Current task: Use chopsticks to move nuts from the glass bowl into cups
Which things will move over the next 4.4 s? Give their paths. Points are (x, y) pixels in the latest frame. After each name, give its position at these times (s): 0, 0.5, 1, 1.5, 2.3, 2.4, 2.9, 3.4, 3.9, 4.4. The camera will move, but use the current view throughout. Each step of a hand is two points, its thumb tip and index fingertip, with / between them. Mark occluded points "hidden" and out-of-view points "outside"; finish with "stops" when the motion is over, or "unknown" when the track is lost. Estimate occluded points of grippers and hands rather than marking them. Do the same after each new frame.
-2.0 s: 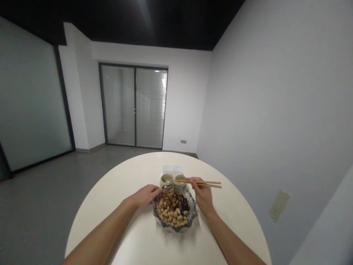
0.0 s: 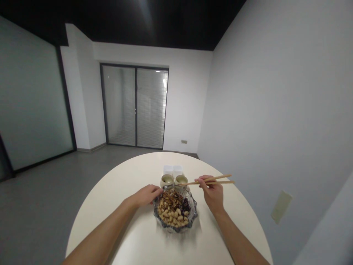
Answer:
pair of wooden chopsticks: (205, 182) (196, 181) (197, 181) (204, 183) (203, 184) (203, 183) (203, 184) (202, 185) (205, 190) (207, 187)
right hand: (197, 178)/(197, 180) (189, 177)/(188, 179) (192, 177)/(191, 177) (199, 179)/(198, 181) (197, 180)/(197, 182) (197, 180)/(197, 182) (196, 181)/(196, 183) (195, 182)/(195, 185) (197, 184)/(200, 196) (200, 179)/(197, 187)

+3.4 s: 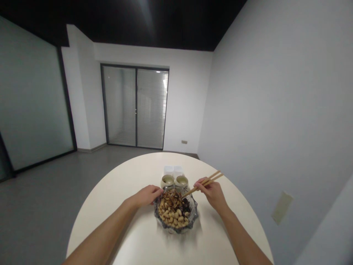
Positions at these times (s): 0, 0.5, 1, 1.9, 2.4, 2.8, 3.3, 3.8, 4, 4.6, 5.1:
pair of wooden chopsticks: (202, 185) (206, 191) (208, 188) (204, 188) (210, 188) (205, 192) (206, 192) (210, 187) (202, 187) (195, 186) (195, 188)
right hand: (195, 183)/(196, 186) (197, 185)/(200, 197) (200, 179)/(198, 187) (198, 180)/(194, 189) (205, 179)/(202, 191) (197, 186)/(199, 197) (198, 185)/(199, 197) (205, 178)/(199, 186) (197, 179)/(191, 186) (190, 179)/(184, 184) (187, 185)/(183, 186)

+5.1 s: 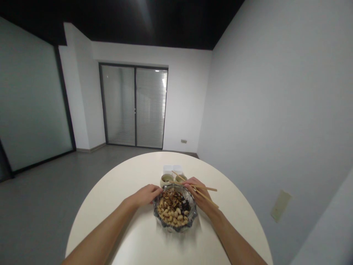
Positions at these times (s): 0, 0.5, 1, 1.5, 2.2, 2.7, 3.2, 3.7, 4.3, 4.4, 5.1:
pair of wooden chopsticks: (194, 187) (196, 188) (194, 189) (203, 185) (203, 185) (204, 185) (204, 185) (206, 182) (200, 181) stops
right hand: (186, 184)/(182, 185) (188, 185)/(184, 186) (187, 187)/(182, 186) (196, 180)/(192, 186) (199, 177)/(195, 185) (199, 178)/(197, 188) (199, 178)/(197, 186) (202, 175)/(198, 181) (198, 174)/(194, 178) (199, 174)/(194, 178) (196, 178)/(193, 182)

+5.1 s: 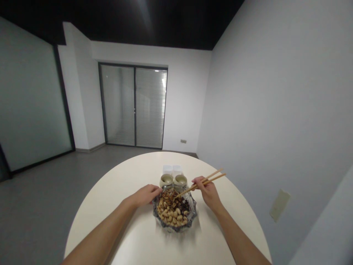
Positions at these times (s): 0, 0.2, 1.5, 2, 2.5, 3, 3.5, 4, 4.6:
right hand: (195, 178)/(192, 182) (197, 178)/(193, 180) (191, 178)/(188, 179) (188, 181)/(185, 182) (189, 182)/(186, 183) (189, 182)/(185, 181) (185, 180)/(182, 178) (198, 178)/(194, 181) (194, 180)/(193, 183)

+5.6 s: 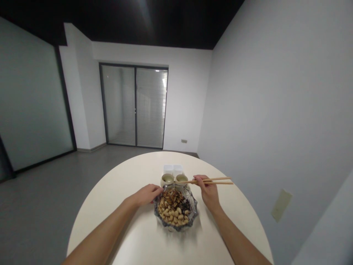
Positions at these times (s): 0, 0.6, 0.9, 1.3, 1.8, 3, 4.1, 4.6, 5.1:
pair of wooden chopsticks: (203, 182) (198, 183) (206, 182) (205, 183) (203, 185) (205, 184) (194, 181) (207, 183) (203, 185)
right hand: (197, 176)/(194, 178) (189, 180)/(187, 181) (199, 176)/(195, 180) (197, 179)/(196, 184) (195, 182)/(194, 186) (200, 178)/(197, 182) (185, 178)/(184, 180) (200, 177)/(197, 182) (195, 180)/(194, 185)

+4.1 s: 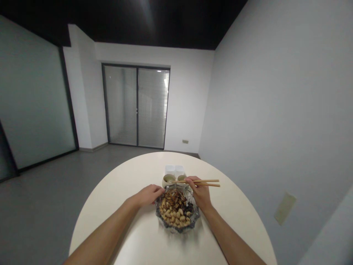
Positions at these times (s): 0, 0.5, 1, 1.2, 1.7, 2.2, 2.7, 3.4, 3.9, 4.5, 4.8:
pair of wooden chopsticks: (196, 183) (209, 184) (205, 186) (204, 188) (205, 187) (204, 187) (205, 186) (205, 187) (203, 183) (210, 183) (209, 184)
right hand: (187, 179)/(186, 181) (202, 178)/(199, 183) (198, 181)/(196, 186) (198, 181)/(196, 186) (200, 180)/(197, 183) (198, 180)/(197, 184) (198, 181)/(195, 184) (198, 180)/(196, 183) (195, 178)/(192, 179) (200, 178)/(196, 178) (202, 178)/(199, 182)

